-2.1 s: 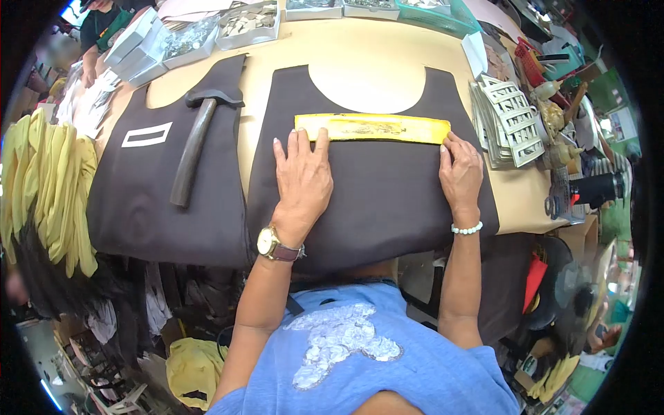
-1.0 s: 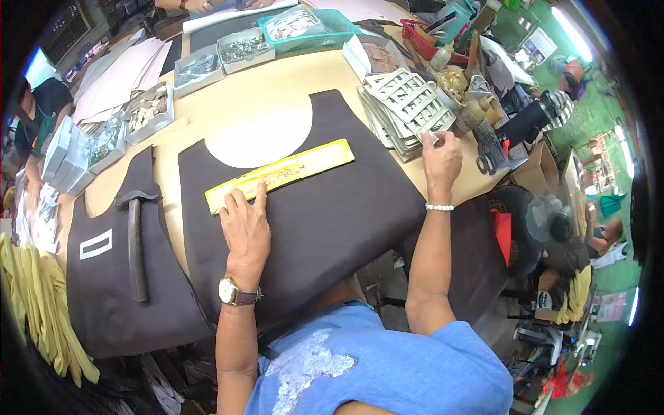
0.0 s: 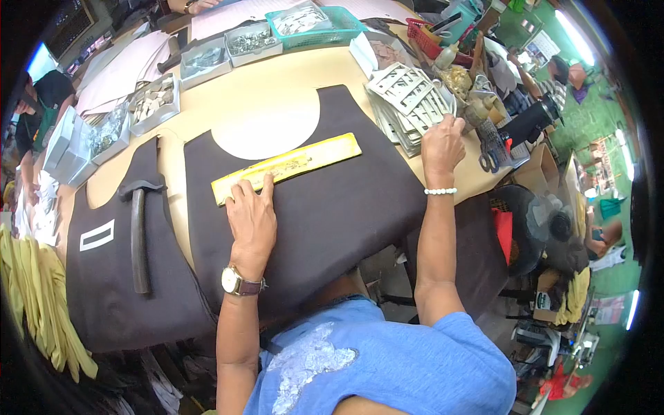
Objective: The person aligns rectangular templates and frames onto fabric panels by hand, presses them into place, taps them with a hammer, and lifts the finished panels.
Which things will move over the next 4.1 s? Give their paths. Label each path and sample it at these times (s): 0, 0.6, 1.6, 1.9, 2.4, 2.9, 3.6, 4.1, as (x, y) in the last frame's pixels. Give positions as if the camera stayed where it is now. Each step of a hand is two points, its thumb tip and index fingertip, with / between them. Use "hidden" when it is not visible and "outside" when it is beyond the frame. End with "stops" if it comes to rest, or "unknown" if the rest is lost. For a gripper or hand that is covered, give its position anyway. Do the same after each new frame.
white rectangular frame: (448, 104) (306, 170) (299, 190) (298, 191) stops
left hand: (257, 201)/(264, 175) (229, 186)/(225, 161) (247, 207)/(230, 159) (246, 207)/(229, 159) (247, 207)/(229, 162) (250, 221)/(259, 206) (243, 229)/(259, 205) (245, 231)/(258, 206)
right hand: (438, 126)/(446, 121) (346, 163)/(348, 144) (337, 169)/(344, 147) (338, 174)/(347, 153) (336, 172)/(345, 154) (349, 164)/(345, 161) (329, 188)/(318, 163) (269, 226)/(267, 211)

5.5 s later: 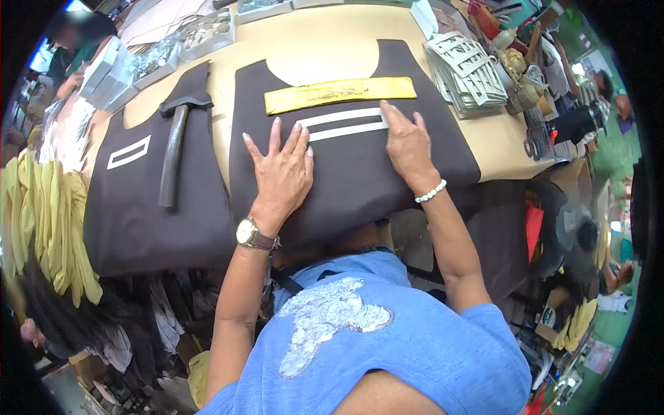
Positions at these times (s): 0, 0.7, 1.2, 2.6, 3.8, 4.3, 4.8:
white rectangular frame: (342, 124) (342, 124) (200, 113) (114, 146) (130, 151) stops
dark brown fabric panel: (350, 156) (350, 144) (199, 184) (156, 205) (158, 185) stops
dark-handled hammer: (174, 145) (174, 145) hidden hidden (205, 105) (206, 104) (226, 48)
left hand: (307, 152)/(304, 131) (274, 141)/(261, 123) (76, 237)/(58, 206) (83, 160)/(76, 150) (139, 148)/(125, 142) (142, 145)/(127, 140) (145, 145)/(128, 140)
right hand: (395, 123)/(387, 103) (397, 79)/(412, 83) (458, 49)/(456, 14) (168, 120)/(182, 72) (206, 92)/(211, 79) (204, 106)/(202, 99) (281, 27)/(282, 25)

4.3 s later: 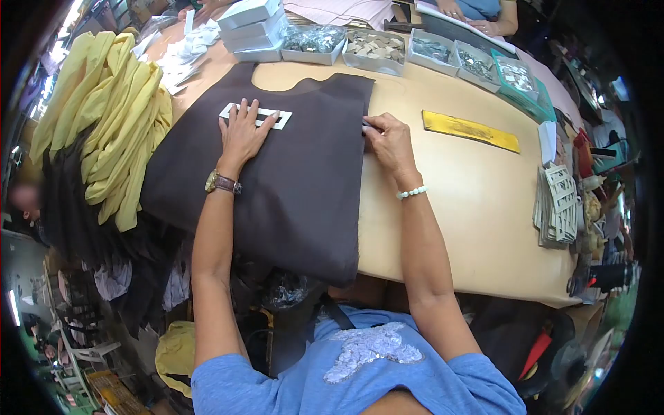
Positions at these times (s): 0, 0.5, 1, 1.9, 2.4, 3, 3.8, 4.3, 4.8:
dark-handled hammer: (368, 126) (425, 95) (304, 139) stops
dark brown fabric panel: (498, 334) (498, 334) (498, 334) (498, 334) (503, 340) (515, 212) (469, 222) (453, 234) (446, 230)
left hand: (273, 118)/(254, 101) (278, 120)/(256, 102) (279, 121)/(256, 102) (317, 130)/(302, 91) (408, 202)/(414, 160) (467, 232)/(470, 215) (465, 272)/(472, 232) (450, 297)/(456, 262) (451, 297)/(457, 262)
right hand: (367, 127)/(365, 117) (473, 109)/(471, 105) (346, 124)/(351, 112) (518, 302)/(526, 298) (545, 337)/(543, 330) (551, 220)/(548, 196) (489, 276)/(510, 267) (500, 178)/(517, 165) (462, 127)/(469, 123)

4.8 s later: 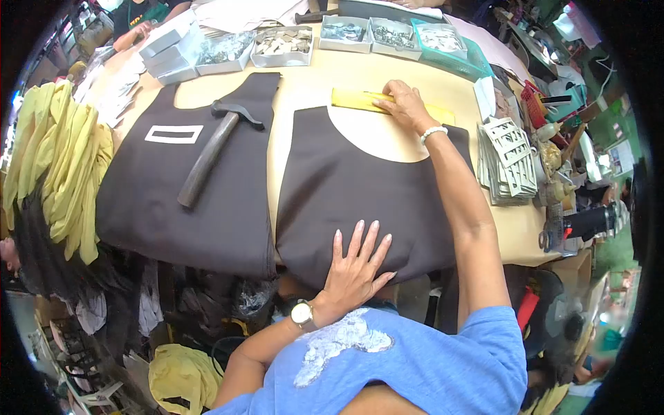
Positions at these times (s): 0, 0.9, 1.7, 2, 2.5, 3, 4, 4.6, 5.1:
yellow rectangular template strip: (391, 105) (402, 192) (402, 192) (402, 192) (402, 192) (402, 192) (401, 195) (396, 149) (396, 152)
dark brown fabric panel: (368, 207) (368, 207) (393, 223) (385, 221) (392, 205) stops
left hand: (391, 276)/(387, 239) (358, 250)/(342, 209) (306, 211)/(299, 214) (285, 203)/(277, 198) (268, 230)/(257, 214) (350, 242)/(322, 203) (335, 218)/(331, 197) (336, 167)/(328, 147) (346, 180)/(320, 144)
right hand: (377, 100)/(385, 94) (449, 215)/(469, 199) (452, 216)/(473, 203) (447, 223)/(470, 209) unknown

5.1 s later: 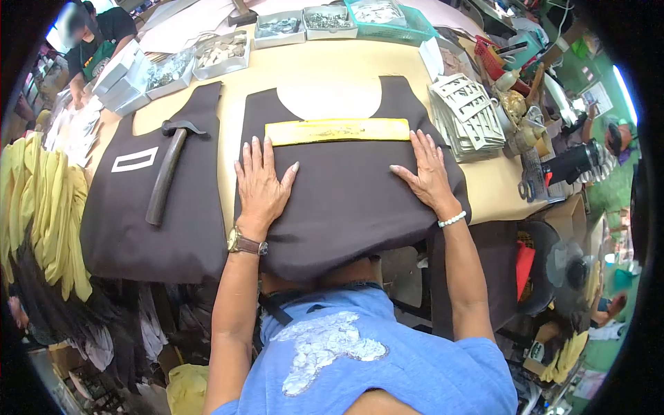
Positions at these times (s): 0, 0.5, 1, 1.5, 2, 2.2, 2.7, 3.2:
right hand: (392, 168)/(415, 134) (424, 143)/(439, 127) (400, 131)/(414, 112) (408, 140)/(420, 124) (416, 137)/(423, 127) (416, 138)/(424, 127) (405, 157)/(414, 138) (411, 154)/(417, 140)

